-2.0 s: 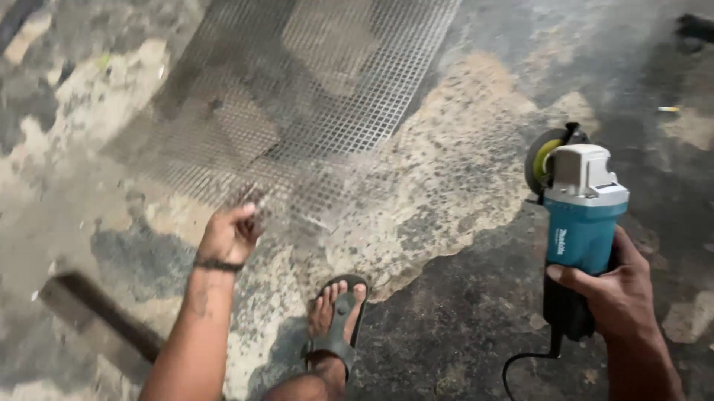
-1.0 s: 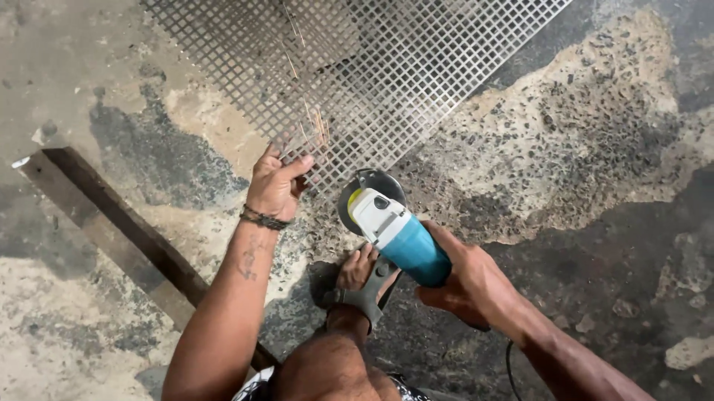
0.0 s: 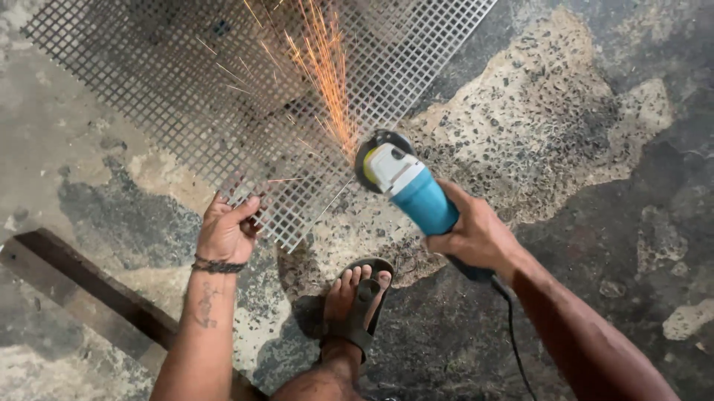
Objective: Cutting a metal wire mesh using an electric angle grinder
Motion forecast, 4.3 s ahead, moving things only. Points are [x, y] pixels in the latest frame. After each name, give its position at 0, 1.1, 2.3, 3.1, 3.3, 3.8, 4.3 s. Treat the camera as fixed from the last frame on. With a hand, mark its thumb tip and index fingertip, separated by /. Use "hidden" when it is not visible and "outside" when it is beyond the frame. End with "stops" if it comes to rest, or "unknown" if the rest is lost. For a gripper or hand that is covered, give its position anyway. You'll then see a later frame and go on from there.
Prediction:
teal Makita angle grinder: [424, 204] [363, 231] [507, 167] [395, 139] [378, 190] [342, 231] [346, 227]
metal wire mesh sheet: [257, 67] [246, 86] [216, 117] [245, 99] [243, 112] [235, 122] [217, 120]
left hand: [253, 205]/[242, 189] [193, 241]/[186, 233] [29, 290]/[27, 291] [190, 234]/[204, 240] [196, 239]/[214, 247] [212, 231]/[217, 234] [207, 240]/[208, 241]
right hand: [420, 249]/[424, 187] [375, 271]/[375, 210] [497, 206]/[507, 148] [397, 191]/[401, 127] [371, 237]/[379, 176] [340, 273]/[348, 213] [349, 271]/[358, 213]

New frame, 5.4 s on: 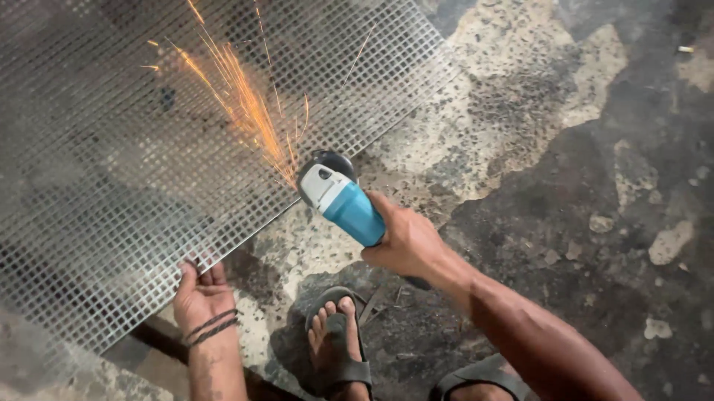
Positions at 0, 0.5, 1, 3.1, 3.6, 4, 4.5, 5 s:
teal Makita angle grinder: [353, 213] [437, 162] [506, 119] hidden hidden hidden [698, 220] [547, 171]
metal wire mesh sheet: [184, 128] [191, 124] [191, 119] [436, 65] [407, 57] [411, 65] [392, 73] outside
left hand: [185, 268]/[187, 264] [176, 287]/[181, 281] [159, 301]/[168, 292] [582, 196]/[587, 171] [430, 174]/[426, 169] [199, 136]/[160, 141] [176, 169]/[180, 169] [260, 105]/[259, 105]
right hand: [369, 257]/[367, 195] [440, 207]/[446, 145] [498, 162]/[518, 111] unknown

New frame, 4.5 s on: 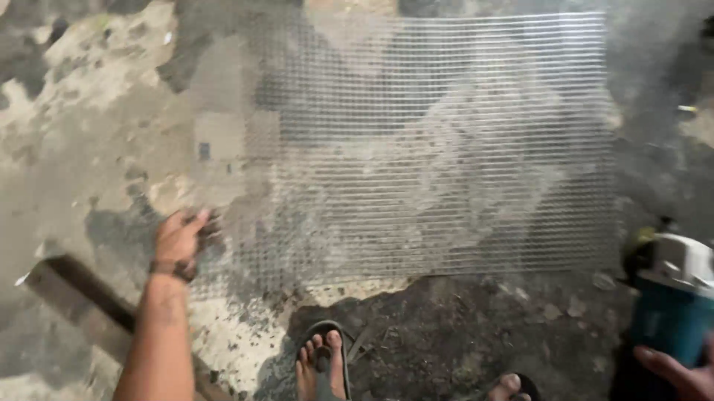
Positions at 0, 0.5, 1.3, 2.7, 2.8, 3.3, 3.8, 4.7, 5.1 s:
teal Makita angle grinder: [673, 317] [532, 259] [427, 247] [418, 251] [430, 242] [506, 201] [507, 208] [477, 234] [438, 240]
metal wire mesh sheet: [402, 150] [406, 97] [386, 106] [370, 97] [366, 92] [352, 90] [316, 105] [338, 122] [320, 134]
left hand: [201, 216]/[204, 215] [285, 170]/[283, 169] [333, 163]/[320, 151] [305, 175]/[299, 166] [299, 178]/[294, 170] [278, 190]/[271, 184] [200, 220]/[189, 214] [143, 253]/[173, 238] [215, 261]/[223, 257]
right hand: [419, 341]/[417, 336] [532, 306]/[536, 250] [423, 289]/[428, 231] [423, 291]/[422, 232] [431, 283]/[433, 227] [493, 236]/[505, 191] [496, 243]/[505, 196] [471, 272]/[475, 222] [422, 282]/[434, 228]

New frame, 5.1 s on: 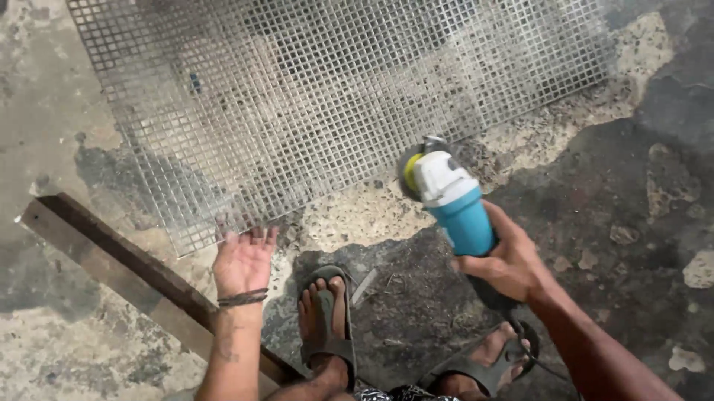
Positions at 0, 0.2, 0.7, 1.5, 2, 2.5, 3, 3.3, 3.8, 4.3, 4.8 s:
teal Makita angle grinder: [463, 221] [422, 225] [390, 235] [519, 185] [516, 194] [430, 227] [505, 195] [560, 171] [537, 200] [511, 213] [467, 207]
metal wire mesh sheet: [329, 89] [327, 91] [307, 87] [313, 68] [303, 82] [307, 76] [307, 67] [309, 65] [311, 68] [305, 60] [300, 65]
left hand: [224, 235]/[232, 230] [245, 227]/[248, 226] [256, 225]/[251, 225] [220, 228]/[224, 221] [223, 232]/[227, 225] [229, 227]/[233, 223] [209, 236]/[214, 222] [205, 236]/[209, 221] [222, 219]/[219, 213] [240, 210]/[234, 214] [268, 183]/[264, 185]
right hand: [442, 268]/[458, 205] [417, 269]/[424, 206] [399, 281]/[404, 215] [510, 225]/[530, 170] [505, 237]/[526, 174] [438, 272]/[438, 207] [499, 237]/[516, 181] [542, 212]/[567, 165] [520, 241]/[543, 181] [499, 259]/[518, 191] [453, 251]/[471, 191]

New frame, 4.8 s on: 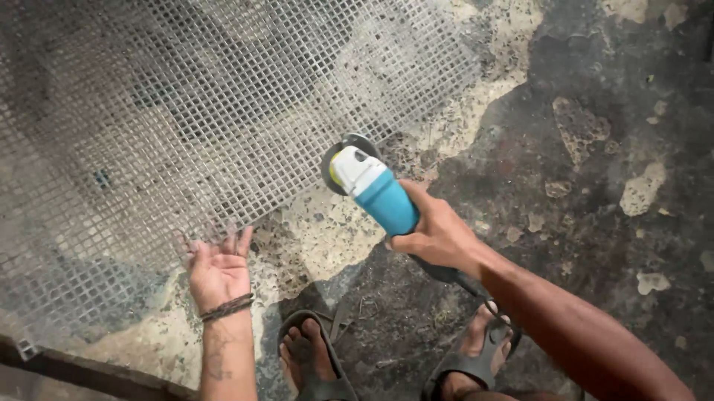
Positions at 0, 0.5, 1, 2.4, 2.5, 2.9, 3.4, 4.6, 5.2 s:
teal Makita angle grinder: [386, 204] [388, 200] [459, 164] [441, 179] [458, 172] [526, 143] [582, 131] [552, 129] [628, 190]
metal wire mesh sheet: [190, 117] [204, 110] [212, 104] [216, 100] [217, 99] [229, 82] [230, 83] [232, 85] [223, 120]
left hand: [197, 240]/[192, 243] [189, 244]/[191, 251] [180, 254]/[191, 253] [181, 259]/[192, 261] [180, 259]/[190, 261] [177, 260]/[189, 251] [184, 259]/[195, 262] [182, 267]/[193, 255] [99, 315]/[103, 280]
right hand: [383, 250]/[387, 186] [394, 243]/[396, 179] [457, 210]/[465, 150] [448, 226]/[453, 160] [462, 219]/[470, 152] [516, 188]/[535, 134] [554, 175]/[587, 121] [534, 172]/[566, 125] [606, 216]/[626, 188]

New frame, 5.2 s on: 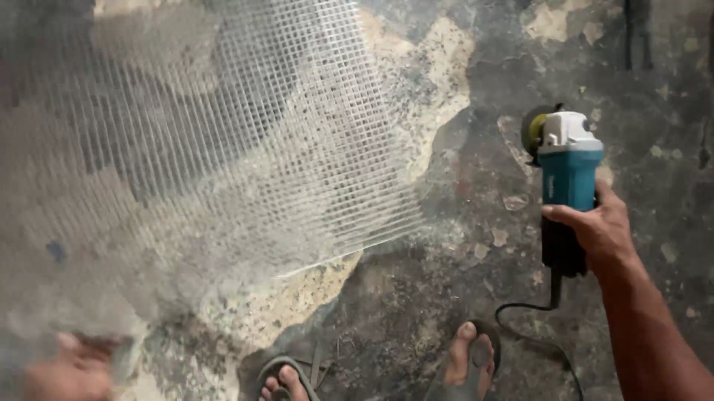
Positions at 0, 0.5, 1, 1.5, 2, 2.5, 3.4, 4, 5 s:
teal Makita angle grinder: [567, 187] [515, 184] [436, 206] [403, 224] [355, 256] [354, 246] [350, 246] [377, 158] [429, 60]
metal wire mesh sheet: [178, 150] [141, 143] [168, 141] [166, 150] [175, 158] [163, 160] [161, 139] [152, 113] hidden
left hand: [46, 373]/[50, 332] [212, 264]/[212, 254] [244, 248]/[228, 251] [253, 238]/[245, 247] [249, 236]/[246, 238] [247, 240]/[243, 244] [241, 252]/[237, 254] [226, 276]/[222, 278] unknown
right hand: [551, 212]/[566, 185] [505, 215]/[516, 183] [435, 249]/[437, 203] [400, 272]/[396, 219] [378, 292]/[352, 228] [381, 278]/[354, 218] [376, 277]/[349, 219] [401, 194]/[378, 132] [425, 103]/[433, 52]

